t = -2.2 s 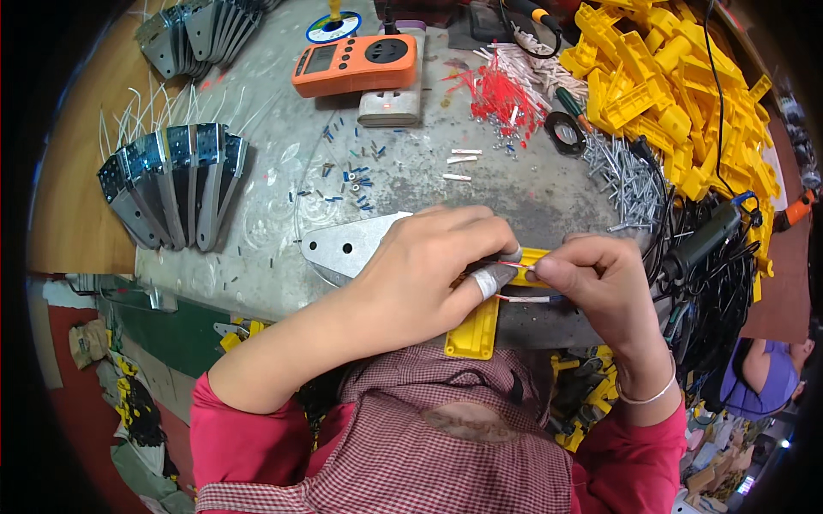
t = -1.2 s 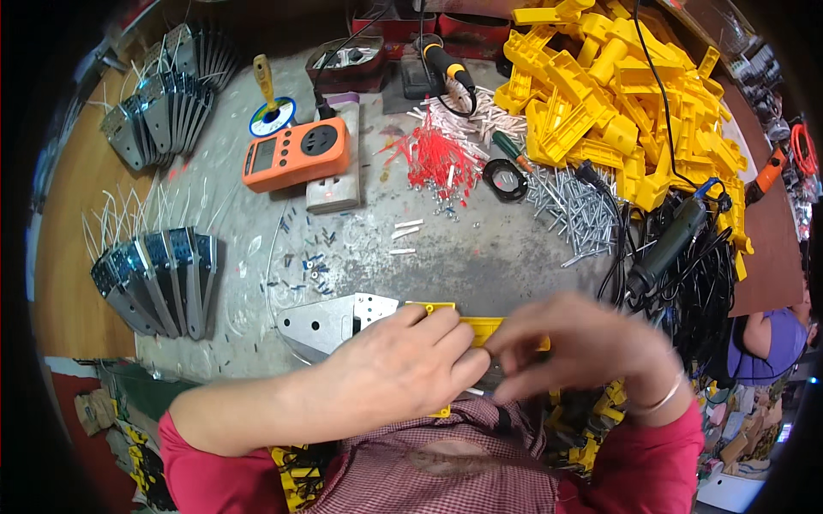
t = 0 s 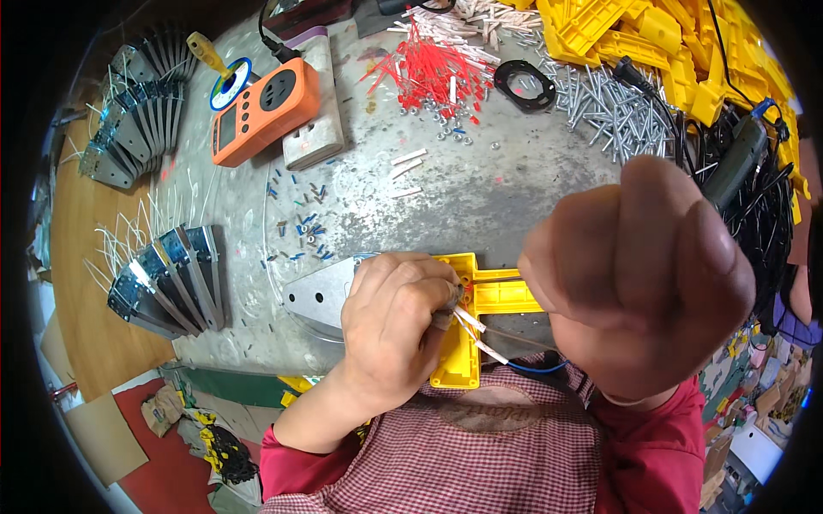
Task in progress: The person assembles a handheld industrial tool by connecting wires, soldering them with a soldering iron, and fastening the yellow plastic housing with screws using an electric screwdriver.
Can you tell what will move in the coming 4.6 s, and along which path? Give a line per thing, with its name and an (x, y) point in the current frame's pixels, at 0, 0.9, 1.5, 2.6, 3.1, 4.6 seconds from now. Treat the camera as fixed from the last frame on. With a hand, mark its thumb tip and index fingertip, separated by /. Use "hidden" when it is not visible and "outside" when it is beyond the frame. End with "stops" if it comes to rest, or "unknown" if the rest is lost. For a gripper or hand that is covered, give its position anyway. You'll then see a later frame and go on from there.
metal heating plate with yellow lower housing: (354, 285) (347, 287) (417, 296) (417, 296) (417, 296) (411, 293)
small green and orange screwdriver: (514, 279) hidden hidden hidden (608, 97) (603, 91)
black power cord: (679, 141) (679, 141) (679, 141) (679, 141) (679, 141) (548, 331)
left hand: (442, 306)/(443, 293) (441, 309)/(444, 269) (559, 361)/(584, 307) (220, 388)/(246, 340) (236, 385)/(245, 319) (476, 359)/(496, 316)
right hand: (739, 193)/(662, 290) (611, 302)/(558, 360) (479, 394)/(452, 364) (604, 93)/(602, 71) (575, 235)/(570, 173) (559, 336)/(556, 315)

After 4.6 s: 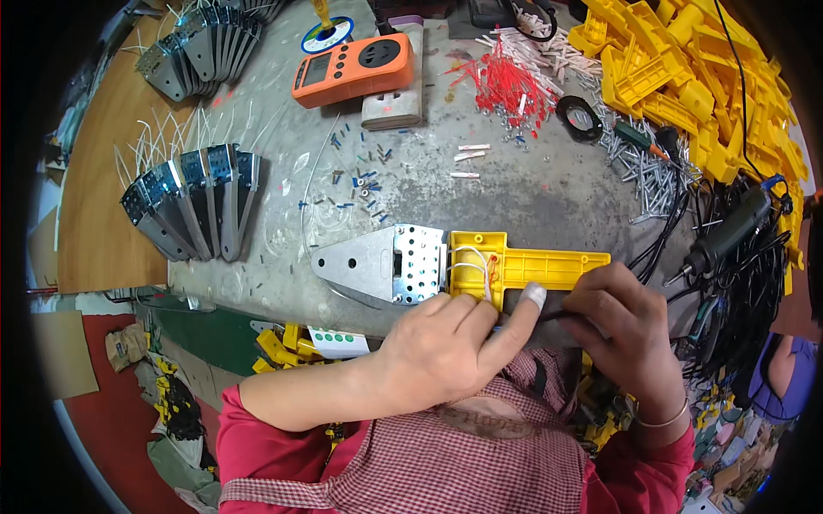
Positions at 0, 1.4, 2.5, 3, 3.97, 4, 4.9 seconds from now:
metal heating plate with yellow lower housing: (444, 266) (430, 256) (430, 255) (544, 259) (541, 247) (539, 246) (444, 259)
yellow plastic housing cover: hidden hidden (785, 153) (789, 168) (653, 215) (651, 215) (674, 248)
black power cord: (566, 316) (609, 267) (652, 269) (652, 269) (652, 269) (652, 269) (586, 266)
left hand: (489, 341)/(520, 299) (484, 318)/(509, 280) (461, 323)/(521, 274) (463, 324)/(515, 271) (455, 304)/(521, 258) (455, 303)/(520, 257) (502, 321)/(528, 277)
right hand: (568, 332)/(572, 307) (611, 281)/(614, 261) (793, 156)/(792, 151) (792, 183)/(795, 159) (670, 201)/(670, 191) (668, 198)/(668, 188) (617, 247)/(620, 203)

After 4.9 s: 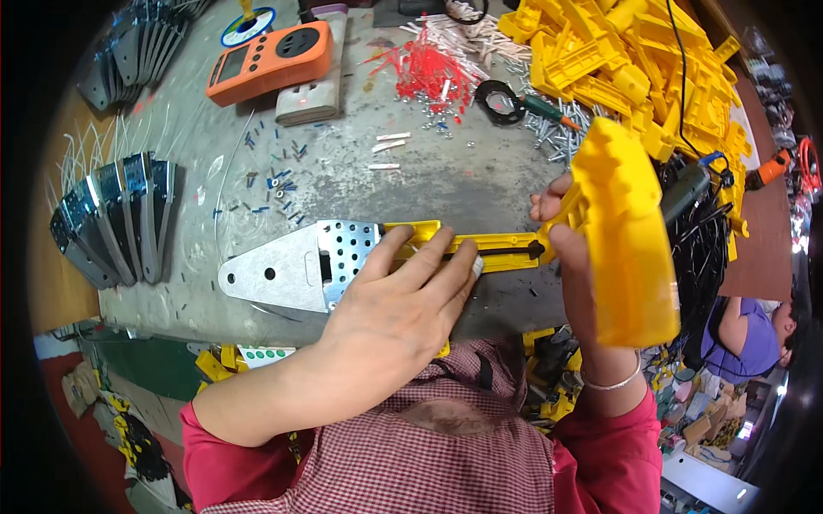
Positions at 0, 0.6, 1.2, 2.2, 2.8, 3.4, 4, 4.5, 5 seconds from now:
metal heating plate with yellow lower housing: (370, 257) (375, 252) (348, 249) (354, 263) (332, 252) (350, 246) (373, 265) (369, 264) (352, 262)
yellow plastic housing cover: (617, 225) (436, 266) (416, 266) (427, 284) (437, 271) (435, 262) (433, 272) (434, 269) (421, 268)
black power cord: (521, 251) (593, 253) stops
left hand: (439, 316)/(461, 268) (440, 347)/(457, 320) (420, 354)/(439, 312) (420, 367)/(437, 330) (407, 345)/(452, 302) (414, 366)/(439, 294) (442, 363)/(459, 339) (439, 359)/(463, 332) (436, 357)/(441, 334)
right hand: (556, 228)/(555, 184) (478, 277)/(470, 226) (464, 233)/(485, 247) (515, 119)/(520, 119) (495, 133)/(488, 123) (492, 136)/(487, 128) (446, 237)/(444, 218) (469, 224)/(460, 208) (542, 251)/(535, 239)

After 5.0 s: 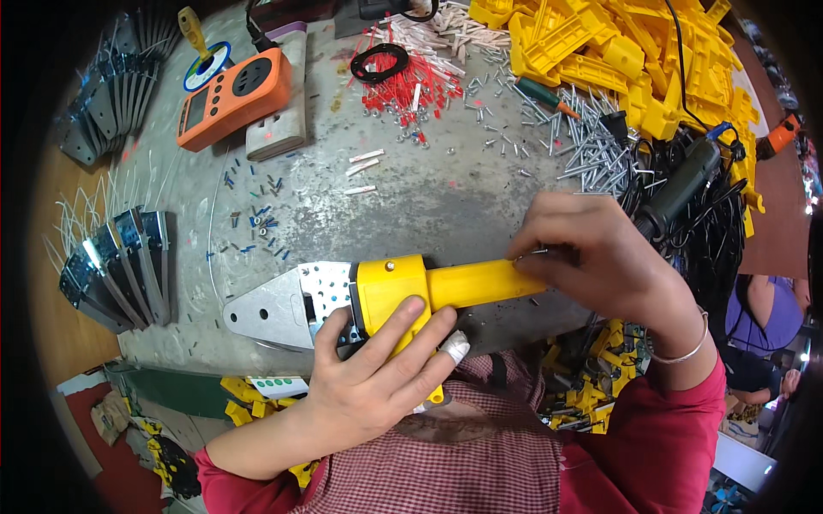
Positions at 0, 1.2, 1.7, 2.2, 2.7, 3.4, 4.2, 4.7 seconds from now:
metal heating plate with yellow lower housing: (341, 293) (340, 295) (343, 292) (343, 268) (346, 264) (331, 284) (294, 320) (273, 338)
yellow plastic housing cover: (411, 290) (412, 291) (414, 287) (419, 278) (423, 276) (407, 293) (458, 286) (411, 336)
long silver screw: hidden hidden hidden hidden hidden hidden (578, 148) (459, 318)
left hand: (434, 379)/(437, 356) (439, 384)/(435, 355) (432, 379)/(450, 347) (412, 360)/(446, 340) (406, 359)/(449, 334) (422, 414)/(437, 339) (420, 282)/(458, 255) (419, 289)/(442, 213)
right hand: (537, 264)/(526, 253) (508, 310)/(526, 294) (530, 169)/(522, 157) (464, 405)/(458, 398) (435, 420)/(438, 414) (511, 320)/(501, 309) (588, 153)/(586, 132) (472, 288)/(478, 256)

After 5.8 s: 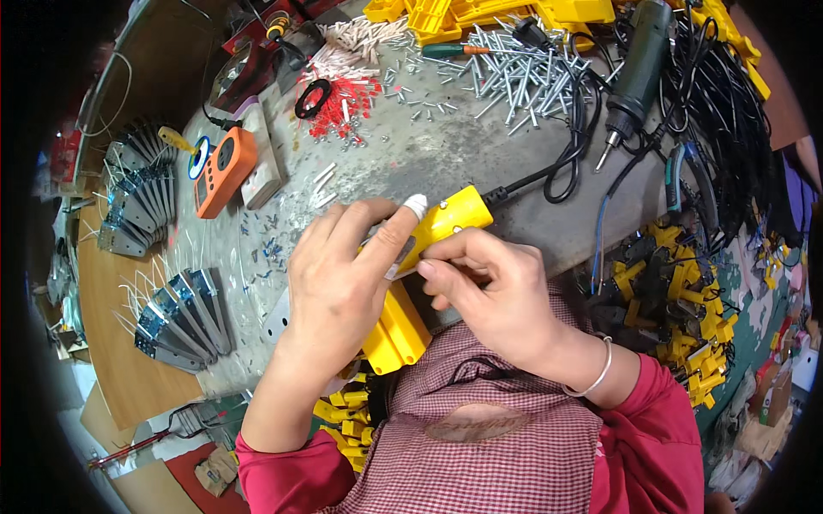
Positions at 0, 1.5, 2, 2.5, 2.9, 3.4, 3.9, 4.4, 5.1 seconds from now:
metal heating plate with yellow lower housing: (283, 315) (312, 276) (302, 289) (305, 284) (256, 310) (281, 317) (276, 318) (262, 308) (274, 317)
yellow plastic housing cover: (405, 263) (434, 242) (427, 244) (428, 244) (366, 275) (371, 273) (356, 284) (347, 279) (386, 269)
black power cord: (566, 167) (575, 139) (566, 146) (573, 134) (544, 169) stops
long silver screw: (405, 272) hidden hidden hidden (406, 280) (395, 277) (386, 287) (384, 276) hidden
long silver screw: hidden hidden hidden hidden (393, 242) (379, 240) (378, 252) (375, 252) hidden
short silver screw: (442, 204) hidden hidden hidden (448, 221) hidden hidden hidden (431, 224)
short silver screw: (457, 229) (448, 251) (433, 256) (445, 252) (469, 251) hidden hidden hidden (444, 253)
left hand: (394, 252)/(417, 207) (437, 269)/(450, 209) (401, 272)/(425, 214) (417, 269)/(430, 217) (383, 322)/(315, 221) (397, 304)/(322, 221) (399, 317)/(310, 226) (383, 291)/(319, 222) (409, 287)/(376, 245)
right hand: (424, 271)/(430, 265) (504, 224)/(507, 208) (487, 229)/(485, 218) (487, 247)/(476, 199) (487, 246)/(476, 210) (442, 278)/(422, 253) (391, 251)/(376, 242) (394, 248)/(383, 238) (577, 102)/(555, 43)

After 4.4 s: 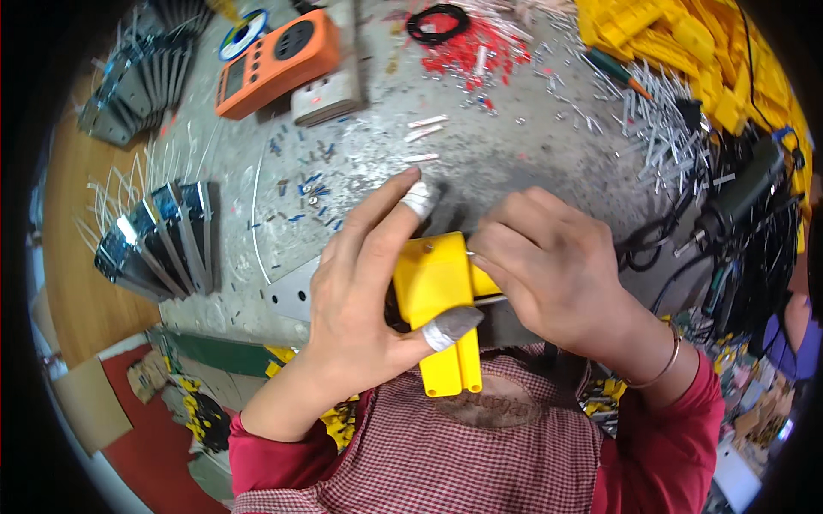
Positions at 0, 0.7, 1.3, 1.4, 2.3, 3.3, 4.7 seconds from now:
metal heating plate with yellow lower housing: (301, 289) (333, 319) (335, 294) (332, 289) (381, 276) (401, 272) (401, 200)
yellow plastic housing cover: (437, 283) (474, 277) (486, 272) (488, 270) (419, 254) (452, 254) (474, 210)
dark green electric screwdriver: (741, 188) (745, 186) (747, 185) (749, 187) (754, 351) (667, 412) (350, 491)
left hand: (471, 306)/(423, 198) (487, 301)/(476, 248) (494, 302)/(480, 246) (493, 303)/(477, 255) (507, 296)/(543, 252) (523, 353)/(568, 308) (475, 305)/(494, 275)
right hand: (494, 258)/(492, 245) (730, 238)/(740, 177) (709, 182)/(766, 178) (719, 187)/(771, 188) unknown

